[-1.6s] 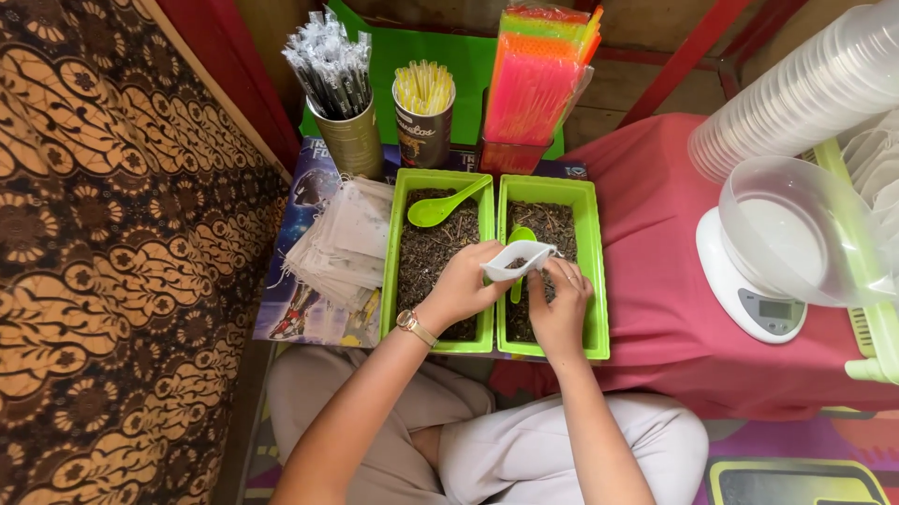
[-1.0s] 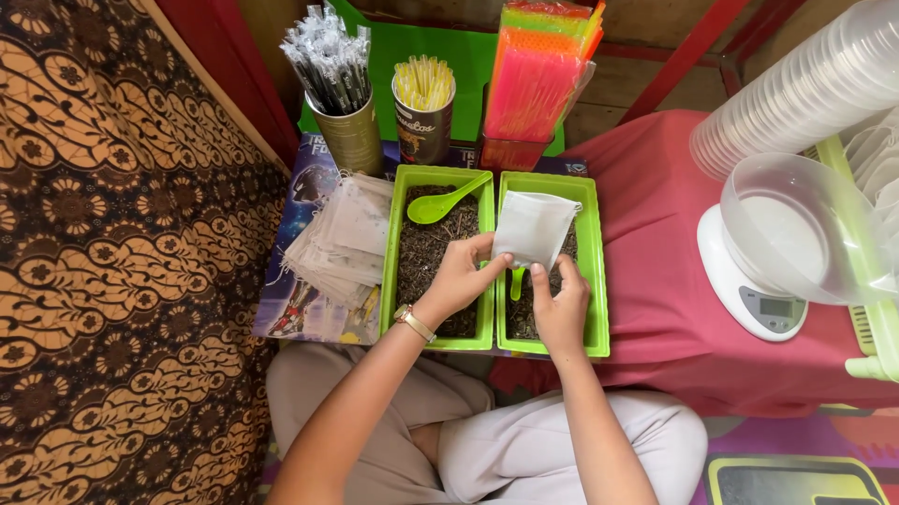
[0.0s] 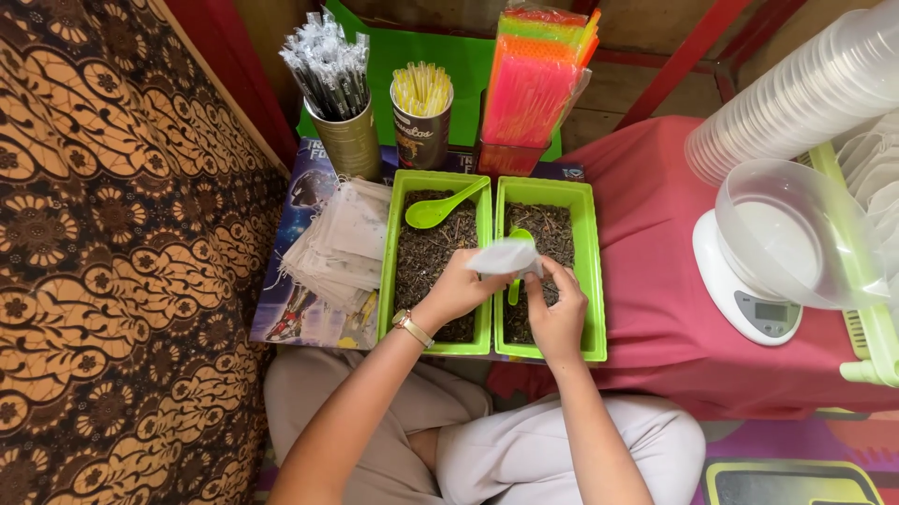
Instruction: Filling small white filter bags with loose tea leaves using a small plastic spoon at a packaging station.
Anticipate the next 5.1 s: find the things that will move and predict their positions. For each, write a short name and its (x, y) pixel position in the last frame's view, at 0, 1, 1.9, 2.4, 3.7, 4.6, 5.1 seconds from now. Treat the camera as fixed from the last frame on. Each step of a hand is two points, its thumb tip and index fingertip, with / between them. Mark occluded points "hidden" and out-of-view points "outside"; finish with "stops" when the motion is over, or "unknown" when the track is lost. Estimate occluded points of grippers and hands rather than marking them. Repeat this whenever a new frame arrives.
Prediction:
white filter bag: (506, 260) (529, 246) (527, 252) (518, 262) (517, 260) (537, 250) (535, 250)

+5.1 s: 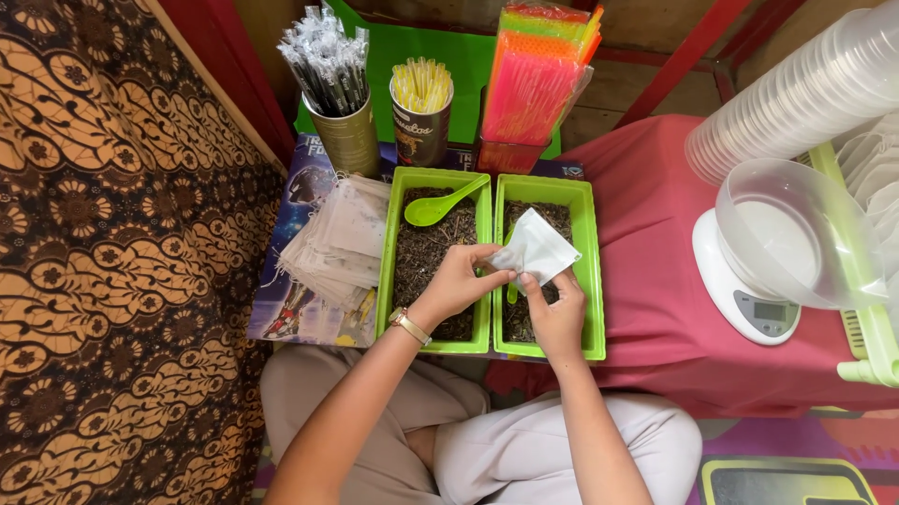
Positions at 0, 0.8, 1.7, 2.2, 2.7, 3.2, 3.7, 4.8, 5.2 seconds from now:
white filter bag: (534, 248) (530, 261) (523, 261) (511, 269) (496, 256) (483, 263) (487, 275) (485, 264) (484, 260)
green plastic spoon: (513, 290) (513, 290) (513, 290) (513, 290) (513, 290) (513, 290) (519, 250) (534, 255) (530, 271)
left hand: (505, 277)/(515, 258) (499, 261)/(506, 234) (489, 249)/(488, 219) (506, 287)/(523, 235) (491, 263)/(494, 231) (501, 251)/(487, 224) (504, 265)/(491, 229) (489, 252)/(489, 220) (486, 250)/(490, 218)
right hand: (523, 275)/(528, 268) (563, 266)/(573, 260) (557, 270)/(559, 271) (522, 283)/(526, 285) (563, 272)/(558, 264) (507, 291)/(503, 270) (514, 288)/(506, 280) (549, 273)/(531, 263) (550, 274)/(532, 271)

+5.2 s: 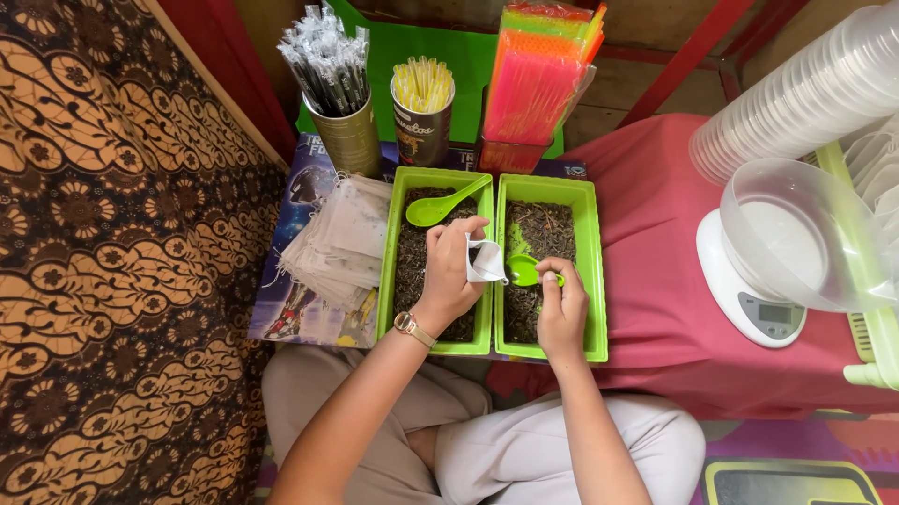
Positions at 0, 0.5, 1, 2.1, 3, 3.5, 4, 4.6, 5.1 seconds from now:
white filter bag: (485, 261) (492, 260) (497, 249) (498, 254) (495, 254) (491, 253) (478, 260) (529, 241) (526, 239)
green plastic spoon: (531, 272) (543, 275) (573, 269) (559, 258) (530, 249) (544, 255) (517, 260) (507, 292) (507, 292)
left hand: (487, 251)/(491, 218) (487, 261)/(495, 220) (487, 265)/(489, 220) (508, 269)/(498, 222) (510, 265)/(500, 224) (512, 263)/(487, 236) (504, 249)/(482, 268) (507, 268)/(512, 246) (509, 273)/(517, 246)
right hand: (551, 274)/(534, 271) (568, 272)/(553, 270) (605, 292)/(593, 287) (595, 310)/(578, 303) (546, 317)/(522, 317) (563, 272)/(551, 267) (509, 291)/(507, 277) (531, 273)/(531, 257) (531, 271)/(530, 257)

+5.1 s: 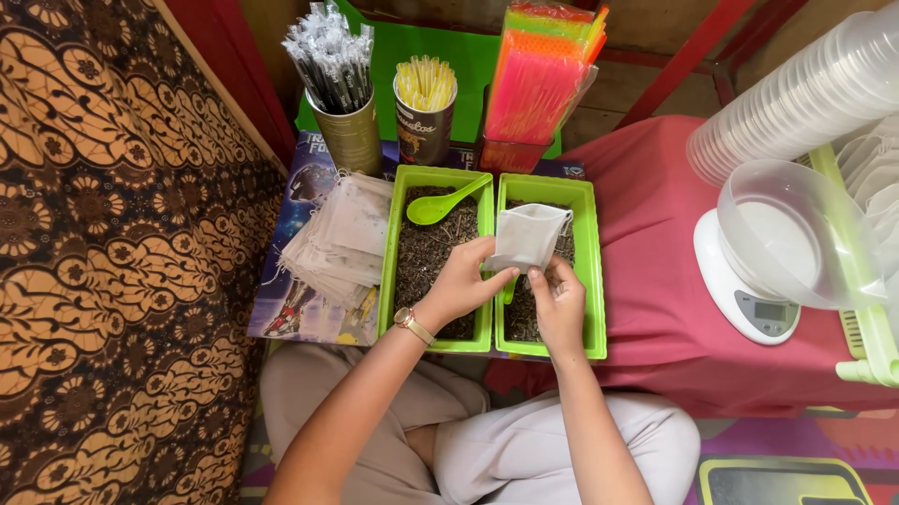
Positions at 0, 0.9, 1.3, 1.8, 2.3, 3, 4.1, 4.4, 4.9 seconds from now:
white filter bag: (527, 237) (529, 236) (529, 237) (526, 242) (530, 248) (527, 256) (528, 259) (526, 256) (511, 248)
left hand: (510, 270)/(518, 244) (510, 264)/(513, 249) (505, 267)/(513, 251) (500, 261)/(511, 255) (506, 261)/(508, 260) (507, 262)/(507, 265) (506, 272)/(512, 250) (499, 257)/(506, 246) (486, 243)/(486, 256)

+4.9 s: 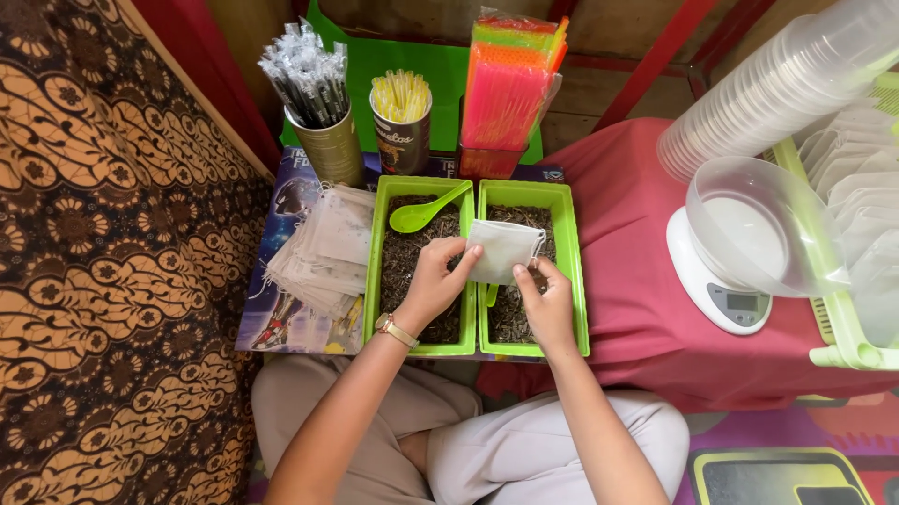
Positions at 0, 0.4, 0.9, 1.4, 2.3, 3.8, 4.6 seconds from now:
white filter bag: (501, 252) (512, 237) (627, 125) (566, 131) (563, 116) (789, 224) hidden
left hand: (477, 248)/(477, 261) (482, 227)/(477, 236) (578, 122)/(565, 130) (535, 111)/(539, 94) (525, 100)/(525, 93) (554, 236)/(558, 229) (436, 235)/(432, 208)
right hand: (517, 268)/(511, 268) (537, 253)/(537, 260) (648, 148)/(654, 151) (616, 136)/(620, 103) (602, 106)/(592, 94) (576, 246)/(563, 241) (445, 232)/(443, 211)

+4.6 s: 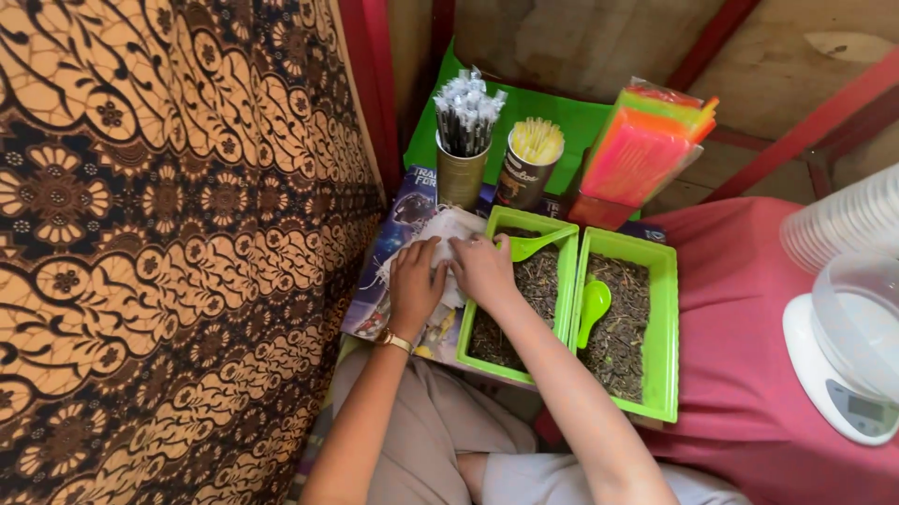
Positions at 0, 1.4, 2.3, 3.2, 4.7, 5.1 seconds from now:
white filter bag: (449, 231) (480, 223) (513, 224) (501, 225) (514, 230) (513, 233)
left hand: (444, 265)/(440, 239) (441, 269)/(441, 259) (540, 249)/(515, 204) (497, 233)/(474, 196) (495, 241)/(496, 244) (499, 247)/(497, 251)
right hand: (453, 262)/(452, 241) (490, 224)/(488, 219) (514, 239)/(503, 232) (528, 241)/(524, 236) (534, 251)/(530, 240) (534, 255)/(527, 243)

